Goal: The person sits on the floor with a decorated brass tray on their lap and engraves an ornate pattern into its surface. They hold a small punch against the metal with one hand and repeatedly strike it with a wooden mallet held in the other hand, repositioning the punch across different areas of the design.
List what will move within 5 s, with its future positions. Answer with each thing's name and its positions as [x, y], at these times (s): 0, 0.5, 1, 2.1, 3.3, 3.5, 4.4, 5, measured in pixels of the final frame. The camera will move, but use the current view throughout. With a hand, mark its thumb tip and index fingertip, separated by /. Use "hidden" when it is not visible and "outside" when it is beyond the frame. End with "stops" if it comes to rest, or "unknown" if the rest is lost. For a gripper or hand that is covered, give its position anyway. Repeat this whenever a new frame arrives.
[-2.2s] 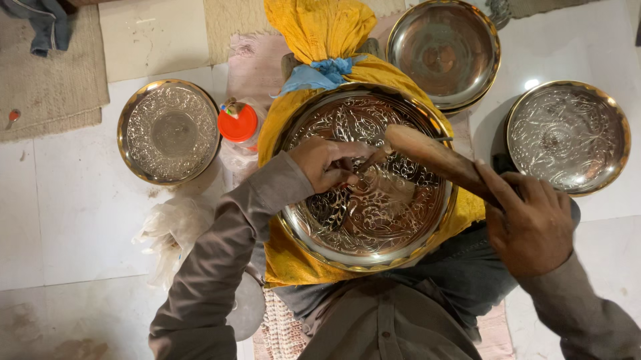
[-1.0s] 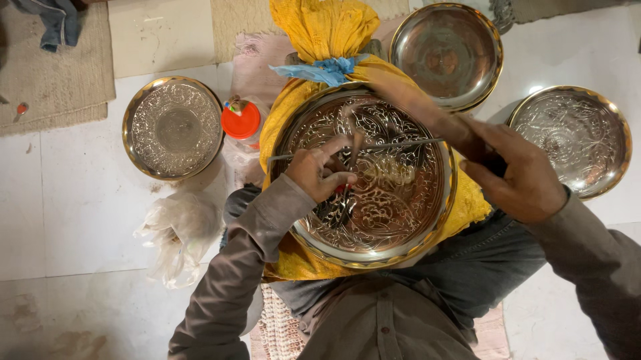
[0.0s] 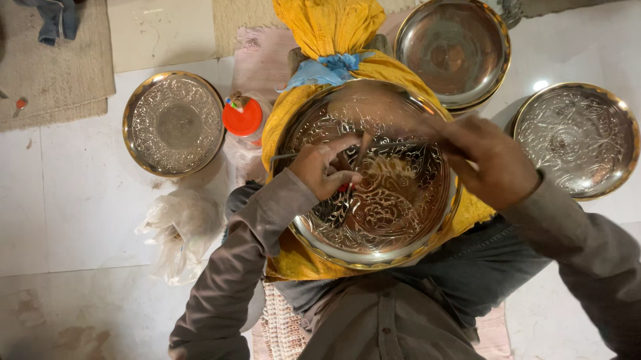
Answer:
wooden mallet: [411, 125] [408, 128] [411, 130] [433, 201] [444, 171] [461, 164] [477, 179] [491, 141]
small engraving punch: [362, 155] [364, 155] [363, 154] [358, 166] [369, 174] [370, 176] [308, 144] [309, 180]
left hand: [358, 180]/[363, 142] [358, 179]/[364, 135] [360, 178]/[364, 136] [356, 192]/[362, 155] [360, 194]/[377, 162] [358, 195]/[379, 163] [314, 161]/[303, 143] [321, 197]/[304, 174]
right hand: [448, 158]/[428, 115] [447, 164]/[433, 120] [457, 169]/[443, 124] [472, 234]/[455, 189] [478, 211]/[475, 169] [483, 207]/[483, 167] [446, 214]/[452, 198] [454, 172]/[467, 162]

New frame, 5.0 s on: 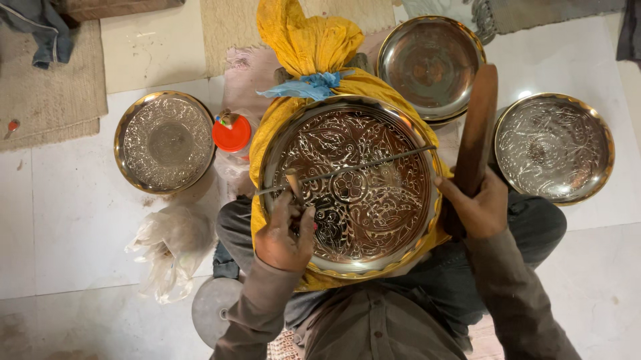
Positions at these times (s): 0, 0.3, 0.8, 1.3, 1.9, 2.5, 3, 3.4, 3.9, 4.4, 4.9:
wooden mallet: [473, 150] [458, 190] [466, 146] [486, 184] [489, 186] [507, 185] [493, 196] [496, 196] [475, 202] [485, 193] [420, 202]
small engraving punch: [297, 193] [313, 169] [321, 200] [378, 185] [411, 191] [411, 189] [412, 190] [414, 192] [414, 195] [361, 151] [346, 177]
left hand: [310, 209]/[293, 188] [318, 193]/[310, 172] [332, 223]/[320, 198] [377, 211]/[389, 183] [388, 208]/[411, 180] [389, 209]/[410, 179] [389, 209]/[413, 182] [390, 210]/[417, 184] [390, 205]/[419, 188] [365, 187]/[368, 152] [349, 202]/[347, 175]
right hand: [440, 181]/[452, 172] [430, 227]/[436, 210] [434, 186]/[445, 172] [472, 225]/[477, 202] [487, 230]/[503, 190] [488, 232]/[504, 188] [488, 231]/[505, 189] [489, 231]/[500, 193] [490, 233]/[498, 195] [478, 235]/[494, 196] [468, 235]/[446, 195]

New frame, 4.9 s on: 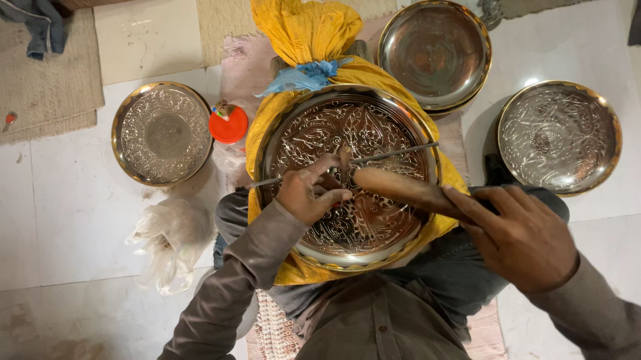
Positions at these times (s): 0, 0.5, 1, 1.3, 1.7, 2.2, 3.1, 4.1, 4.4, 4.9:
wooden mallet: [421, 194] [450, 151] [416, 141] [410, 135] [421, 112] [431, 113] [429, 126] [444, 112] [445, 127] [431, 204]
small engraving punch: [346, 168] [344, 167] [345, 167] [346, 168] [349, 166] [351, 165] [354, 167] [356, 167] [357, 167] [361, 170]
left hand: [349, 194]/[347, 166] [347, 192]/[348, 157] [348, 190]/[350, 152] [350, 191]/[347, 158] [351, 191]/[350, 154] [353, 191]/[351, 154] [354, 191]/[352, 154] [352, 193]/[358, 151] [353, 193]/[358, 154] [366, 198]/[372, 158]
right hand: [468, 227]/[447, 187] [494, 189]/[484, 141] [458, 175]/[443, 129] [453, 164]/[437, 118] [444, 160]/[444, 109] [444, 164]/[451, 113] [454, 162]/[453, 118] [452, 169]/[460, 122] [451, 176]/[456, 136] [476, 247]/[464, 204]

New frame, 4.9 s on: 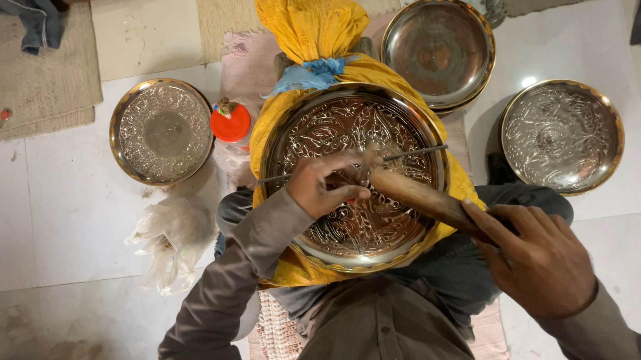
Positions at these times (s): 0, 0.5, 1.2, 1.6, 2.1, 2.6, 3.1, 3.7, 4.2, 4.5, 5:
wooden mallet: [436, 204] [454, 222] [464, 215] [490, 209] [486, 206] [463, 210] [466, 208] [457, 210] [455, 208] [491, 196] [473, 202]
small engraving punch: [366, 170] [387, 191] [395, 193] [396, 192] [394, 191] [395, 192] [394, 191] [393, 191] [393, 190] stops
left hand: [371, 198]/[378, 158] [374, 214]/[395, 178] [367, 216]/[390, 184] [368, 215]/[393, 183] [368, 209]/[394, 180] [369, 216]/[393, 183] [373, 217]/[395, 181] [368, 216]/[391, 181] [373, 216]/[398, 179] [368, 214]/[388, 181] [371, 214]/[393, 178]
right hand: [481, 247]/[469, 204] [489, 263]/[487, 220] [475, 258]/[489, 219] [475, 255]/[496, 210] [478, 252]/[496, 210] [475, 251]/[488, 211] [476, 251]/[490, 212] [472, 249]/[484, 213] [471, 248]/[484, 215] [478, 245]/[499, 207] [467, 244]/[486, 204]

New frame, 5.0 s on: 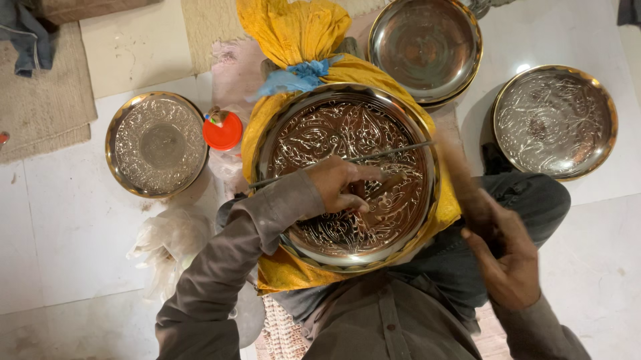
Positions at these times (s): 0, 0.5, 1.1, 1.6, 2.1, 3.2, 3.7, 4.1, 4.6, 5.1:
wooden mallet: [469, 193] [500, 187] [490, 176] [442, 197] [444, 195] [475, 180] [471, 178] [466, 178] [465, 181] [440, 183]
right hand: [466, 235]/[482, 194] [481, 229]/[499, 190] [473, 226]/[500, 187] [458, 237]/[465, 197] [462, 236]/[467, 195] [468, 220]/[484, 178] [468, 221]/[483, 182] [466, 219]/[481, 176] [464, 220]/[476, 179] [466, 221]/[466, 181]

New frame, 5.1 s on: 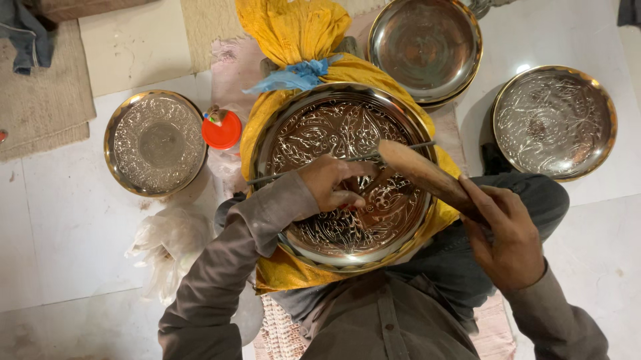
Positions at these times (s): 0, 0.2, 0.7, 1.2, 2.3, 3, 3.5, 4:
wooden mallet: [439, 183] [449, 179] [483, 168] [439, 175] [468, 158] [469, 160] [473, 144] [482, 156]
left hand: [366, 206]/[384, 173] [364, 205]/[378, 172] [358, 203]/[379, 166] stops
right hand: [465, 221]/[466, 182] [465, 220]/[466, 182] [469, 210]/[486, 171] [472, 212]/[468, 173] [464, 199]/[478, 157] [467, 198]/[480, 157] [462, 199]/[478, 156] [464, 194]/[484, 158]

